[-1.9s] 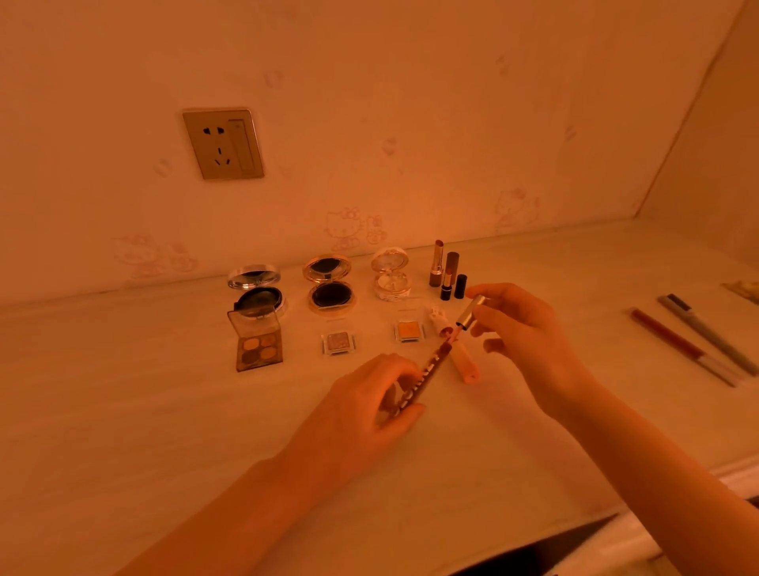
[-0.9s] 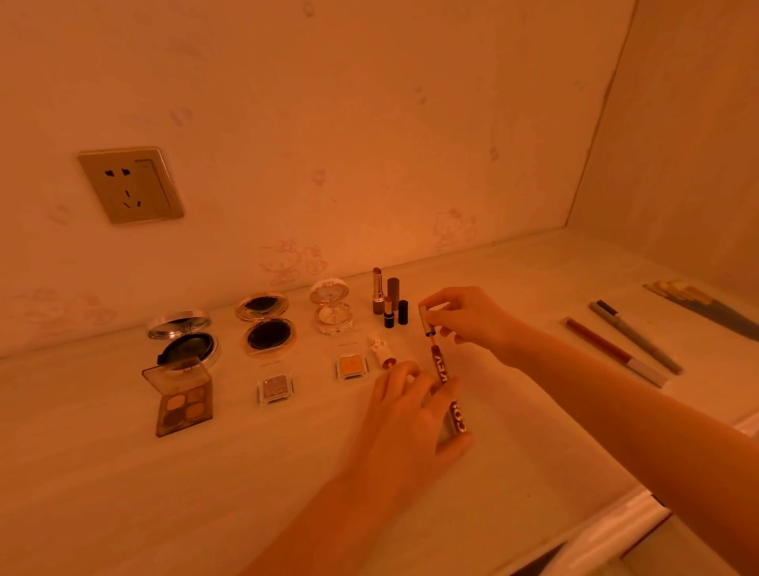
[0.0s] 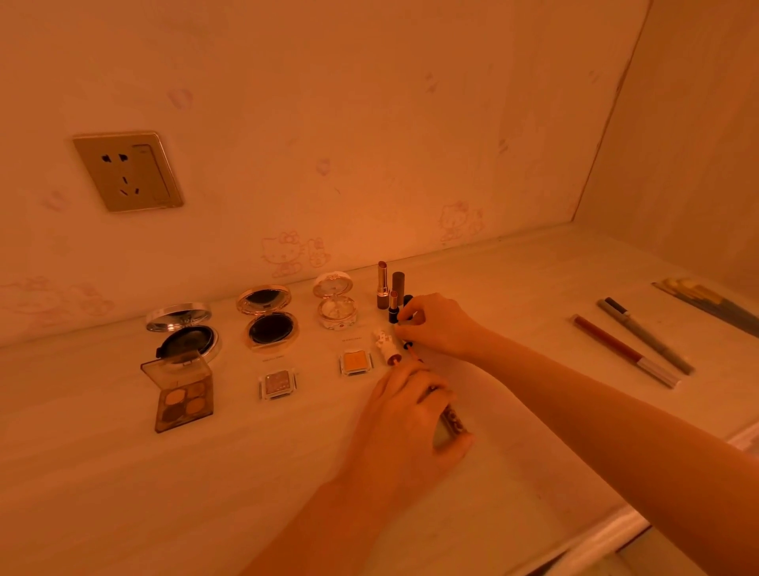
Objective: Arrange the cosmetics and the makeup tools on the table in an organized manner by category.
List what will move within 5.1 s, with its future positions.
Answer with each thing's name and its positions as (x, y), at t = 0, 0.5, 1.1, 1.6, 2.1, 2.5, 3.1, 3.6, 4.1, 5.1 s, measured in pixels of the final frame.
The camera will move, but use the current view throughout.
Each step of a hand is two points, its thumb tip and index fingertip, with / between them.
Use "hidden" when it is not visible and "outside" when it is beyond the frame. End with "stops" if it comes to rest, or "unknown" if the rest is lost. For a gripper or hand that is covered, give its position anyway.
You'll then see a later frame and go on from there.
red lettered lip gloss with silver cap: (625, 352) (625, 352) (631, 352) (622, 351) (591, 338) (488, 349) (322, 406) (305, 416) stops
left hand: (476, 433)/(458, 399) (510, 418)/(500, 385) (591, 331)/(589, 313) (582, 325)/(579, 301) (552, 321)/(551, 306) (482, 366)/(478, 333) (318, 423)/(317, 402) (302, 428)/(304, 407) stops
right hand: (394, 325)/(397, 318) (521, 343)/(506, 331) (679, 374)/(669, 357) (657, 371)/(652, 356) (638, 358)/(631, 351) (539, 343)/(519, 340) (360, 383)/(345, 382) (339, 394)/(336, 398) (339, 395)/(337, 391) (345, 404)/(333, 403)

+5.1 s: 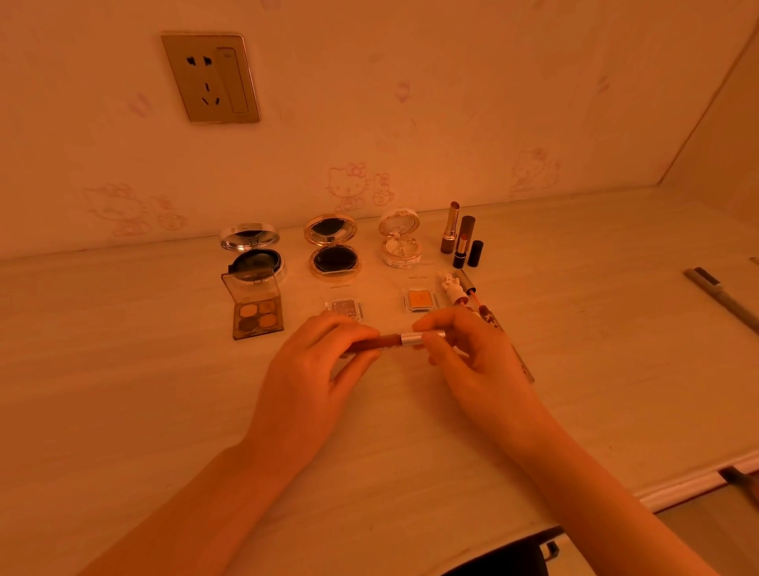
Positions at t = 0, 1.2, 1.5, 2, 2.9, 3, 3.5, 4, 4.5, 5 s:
red lettered lip gloss with silver cap: (385, 341) (387, 342) (387, 342) (395, 338) (498, 340) (517, 333) (566, 330) (527, 315) (506, 318) (505, 322)
left hand: (376, 348)/(379, 328) (377, 349)/(380, 329) (377, 350)/(380, 329) (379, 350)/(384, 327) (503, 395)/(528, 369) (528, 390)/(549, 365) (597, 400)/(609, 328) (576, 381)/(557, 332) (560, 370)/(543, 340) (563, 377)/(544, 344)
right hand: (421, 332)/(411, 329) (428, 323)/(417, 325) (428, 320)/(422, 323) (437, 332)/(432, 312) (537, 288)/(525, 270) (551, 278)/(536, 264) (584, 260)/(564, 249) (517, 249)/(508, 242) (481, 259)/(480, 257) (477, 265)/(475, 262)

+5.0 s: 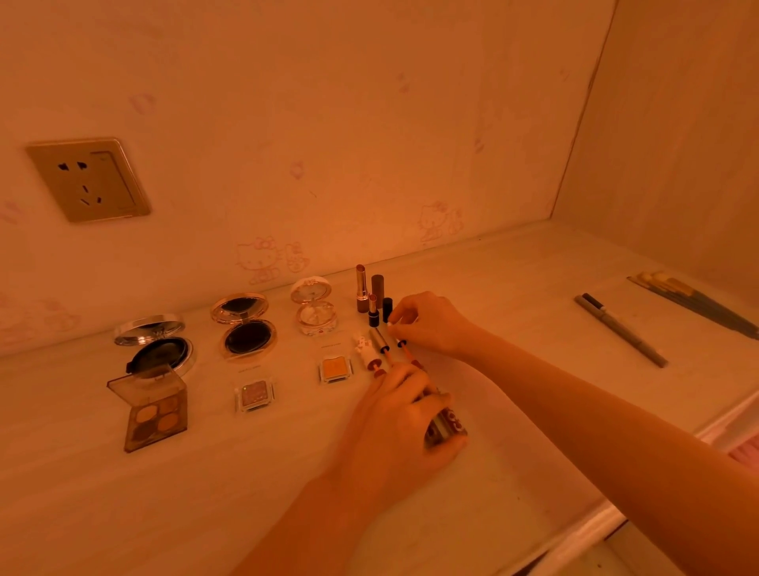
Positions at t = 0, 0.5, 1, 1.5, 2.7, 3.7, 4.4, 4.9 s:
red lettered lip gloss with silver cap: (423, 375) (431, 389) (422, 375) stops
gray eyebrow pencil: (620, 331) (620, 331) (620, 331) (620, 331) (546, 343) (311, 433) (295, 444) (276, 440)
left hand: (470, 431)/(453, 397) (481, 438)/(466, 386) (559, 361)/(559, 357) (586, 317)/(590, 300) (508, 333)/(508, 326) (330, 435)/(330, 422) (323, 443)/(317, 429) (298, 442)/(305, 429)
right hand: (389, 323)/(389, 319) (457, 325)/(448, 320) (639, 354)/(623, 349) (649, 341)/(645, 327) (594, 360)/(591, 348) (338, 424)/(324, 416) (341, 437)/(335, 419) (356, 424)/(349, 410)

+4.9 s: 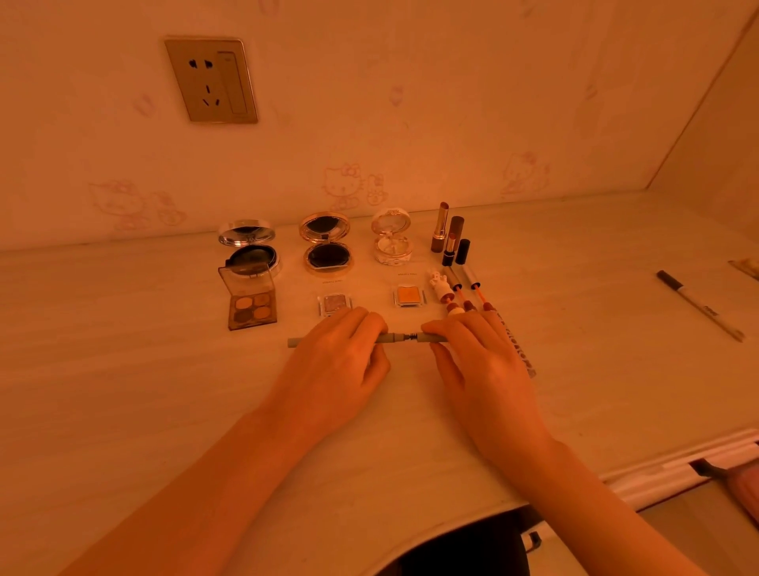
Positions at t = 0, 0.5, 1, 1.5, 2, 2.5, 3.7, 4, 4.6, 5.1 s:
gray eyebrow pencil: (362, 340) (390, 305) (440, 346) (531, 319) (539, 325) (542, 321) (514, 318) (505, 300) stops
gray pencil cap: (432, 337) (451, 323) (508, 317) (550, 308) (551, 314) (549, 327) (513, 308) (511, 307) stops
left hand: (382, 344)/(385, 337) (396, 322)/(395, 287) (464, 323)/(476, 314) (558, 297)/(545, 283) (545, 299)/(529, 294) (575, 351)/(545, 308) (556, 333)/(524, 304) (561, 314)/(549, 295) (642, 287)/(641, 277) (666, 294)/(663, 264)
right hand: (435, 339)/(429, 327) (450, 333)/(451, 312) (505, 320)/(505, 297) (549, 302)/(549, 288) (547, 308)/(547, 299) (564, 330)/(540, 311) (525, 307)/(513, 291) (580, 315)/(565, 296) (727, 318)/(717, 301) (733, 323)/(729, 316)

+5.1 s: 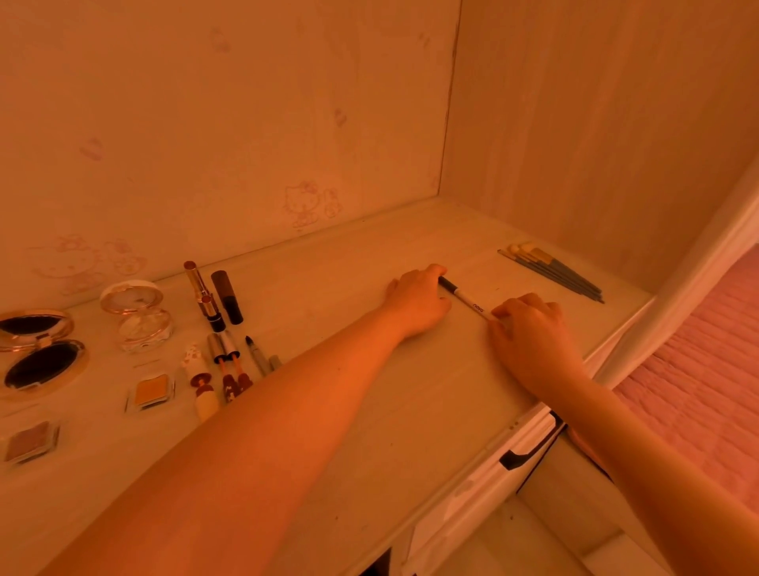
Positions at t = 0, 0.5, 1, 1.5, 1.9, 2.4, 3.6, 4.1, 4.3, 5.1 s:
white eyeliner pen: (474, 306) (461, 318) (373, 334) (215, 399) (106, 455) (19, 463) (84, 477) (69, 476) (62, 475) (36, 473)
dark eyeliner cap: (447, 284) (431, 303) (328, 321) (167, 401) (51, 444) (8, 391) (130, 461) (114, 478) (108, 485) (172, 444)
left hand: (445, 300)/(442, 270) (425, 316)/(430, 284) (322, 328)/(328, 293) (162, 406)/(185, 378) (42, 446)/(62, 422) (3, 428)/(27, 397) (108, 476)/(122, 447) (95, 493)/(104, 479) (100, 491)/(119, 463) (62, 470)/(95, 434)
right hand: (492, 317)/(493, 308) (493, 325)/(487, 320) (408, 336)/(400, 330) (268, 388)/(257, 377) (190, 459)/(178, 439) (94, 517)/(96, 491) (167, 488)/(130, 456) (160, 502)/(122, 470) (153, 496)/(119, 468) (162, 466)/(171, 434)

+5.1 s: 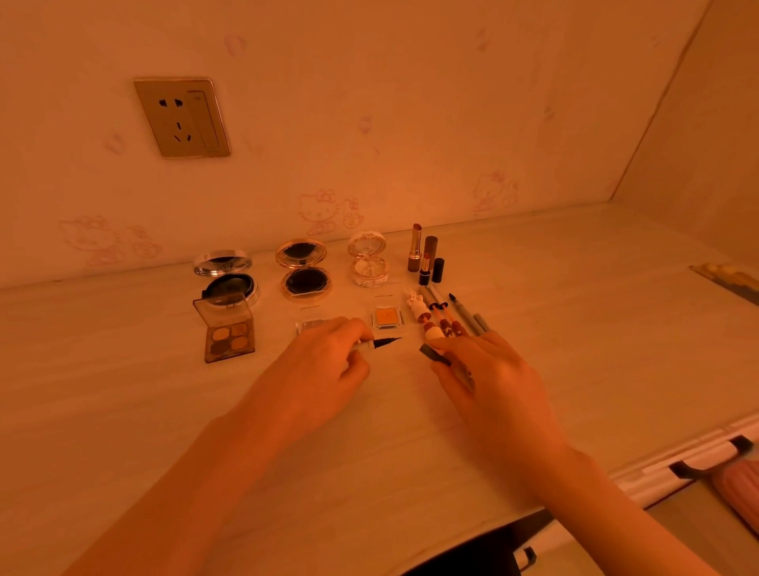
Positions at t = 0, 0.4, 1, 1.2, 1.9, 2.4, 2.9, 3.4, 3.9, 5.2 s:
white eyeliner pen: (359, 346) (382, 360) (467, 329) (485, 324) (491, 363) (486, 347) (478, 346) (478, 344) hidden (447, 341)
dark eyeliner cap: (434, 354) (443, 346) (513, 333) (526, 325) (532, 332) (538, 346) (505, 343) (484, 335) hidden (455, 343)
left hand: (366, 350)/(380, 332) (403, 341)/(400, 314) (499, 323)/(509, 311) (526, 308)/(531, 298) (544, 323)/(529, 303) (530, 353)/(525, 320) (528, 346)/(512, 314) (523, 344)/(504, 316) (551, 327)/(544, 306) (754, 295)/(721, 285)
right hand: (432, 366)/(430, 347) (447, 355)/(444, 336) (528, 335)/(526, 319) (542, 324)/(538, 307) (559, 329)/(550, 317) (563, 348)/(541, 309) (530, 334)/(510, 314) (515, 332)/(495, 316) (573, 337)/(553, 318) outside

